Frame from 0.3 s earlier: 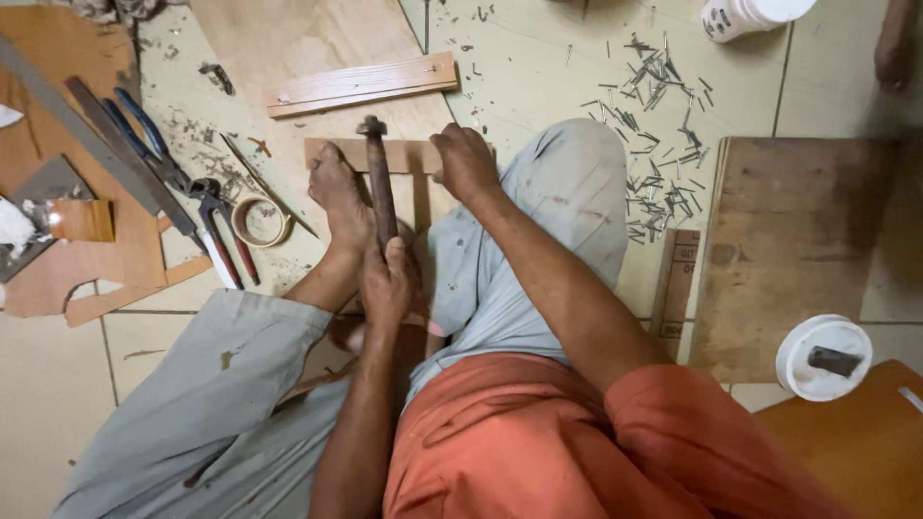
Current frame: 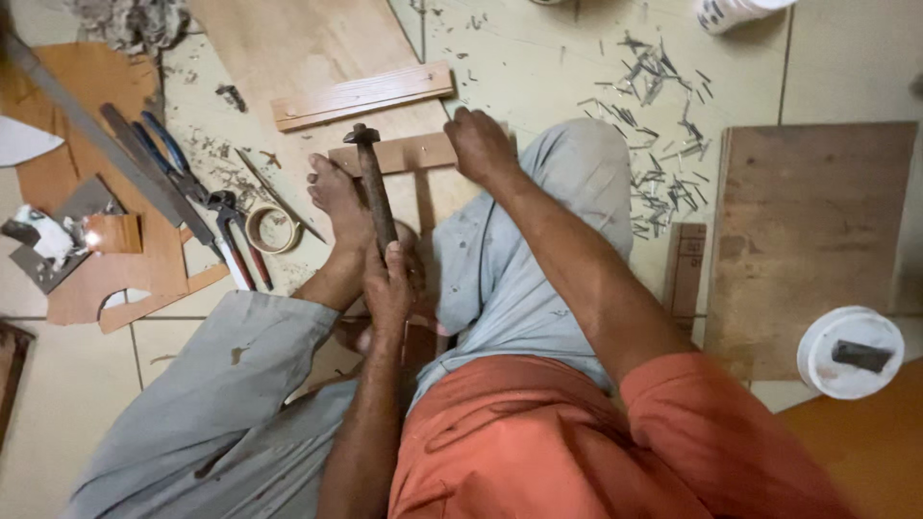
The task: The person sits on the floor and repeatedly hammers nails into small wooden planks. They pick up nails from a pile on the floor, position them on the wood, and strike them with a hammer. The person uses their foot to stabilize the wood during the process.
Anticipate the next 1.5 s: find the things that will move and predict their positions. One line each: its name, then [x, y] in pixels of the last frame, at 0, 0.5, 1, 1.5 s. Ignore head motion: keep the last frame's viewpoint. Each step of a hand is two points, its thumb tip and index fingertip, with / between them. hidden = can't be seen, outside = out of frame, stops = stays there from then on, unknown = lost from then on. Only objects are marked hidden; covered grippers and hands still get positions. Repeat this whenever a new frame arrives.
hammer with dark handle: [376, 195] [404, 201] [423, 192] [444, 182]
thin brown wooden strip: [415, 153] [444, 136] [457, 138] [454, 141]
left hand: [394, 243]/[388, 230] [412, 242]/[408, 241] [427, 231]/[418, 224] [445, 224]/[432, 210]
right hand: [464, 147]/[453, 139] [491, 118]/[478, 109] [489, 116]/[489, 112] [488, 119]/[490, 115]

